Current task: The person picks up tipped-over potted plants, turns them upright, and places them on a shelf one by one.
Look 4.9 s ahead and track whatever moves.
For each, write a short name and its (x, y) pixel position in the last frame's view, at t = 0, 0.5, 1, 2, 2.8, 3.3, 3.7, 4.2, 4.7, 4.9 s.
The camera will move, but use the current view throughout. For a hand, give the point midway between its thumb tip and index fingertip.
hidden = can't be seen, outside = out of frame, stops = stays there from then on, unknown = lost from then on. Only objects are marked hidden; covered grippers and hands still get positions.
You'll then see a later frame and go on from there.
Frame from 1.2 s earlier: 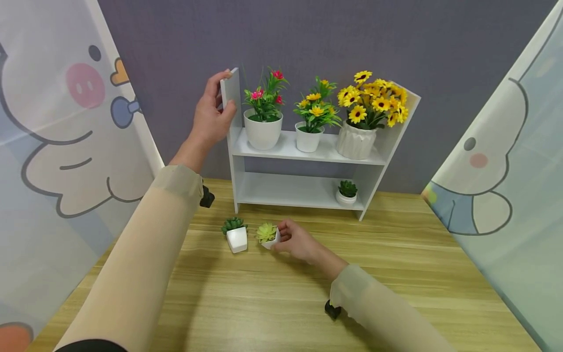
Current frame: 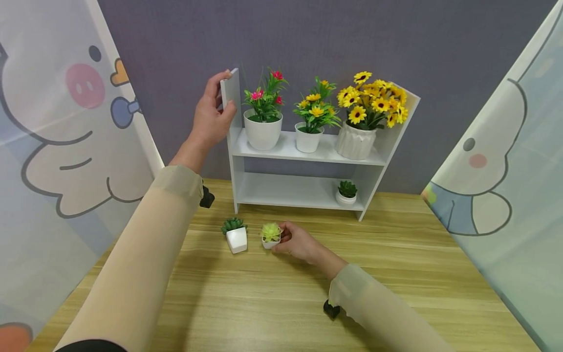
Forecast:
light green succulent in white pot: (271, 236) (271, 235) (277, 231) (311, 200) (310, 194) stops
right hand: (272, 246) (272, 244) (278, 237) (314, 203) (314, 197) (312, 197) (313, 200) (317, 218) (303, 236) (296, 239)

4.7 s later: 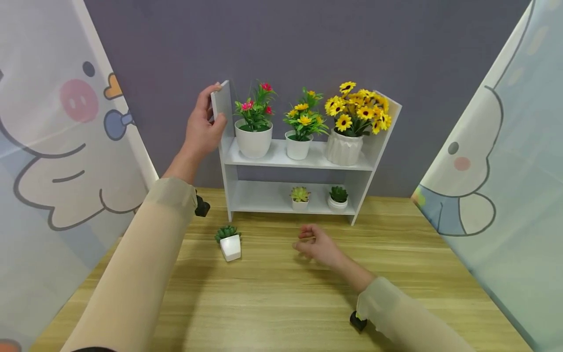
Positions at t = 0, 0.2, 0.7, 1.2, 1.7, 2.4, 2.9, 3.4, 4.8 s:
dark green succulent in angular white pot: (230, 243) (230, 243) (230, 243) (230, 243) (229, 242) (232, 241) (233, 241) (235, 241) (246, 240)
right hand: (296, 240) (289, 243) (261, 247) (235, 252) (229, 252) (235, 247) (232, 242) (233, 245) (250, 249)

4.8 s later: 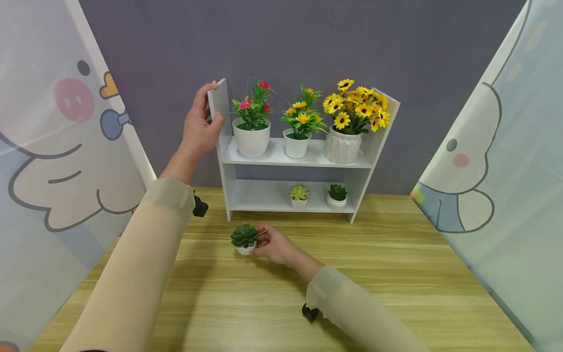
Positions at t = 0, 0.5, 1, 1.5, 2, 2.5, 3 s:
dark green succulent in angular white pot: (245, 240) (248, 240) (248, 240) (247, 231) (254, 202) (257, 196) (256, 193)
right hand: (249, 248) (250, 249) (250, 248) (248, 238) (258, 205) (261, 199) (259, 196)

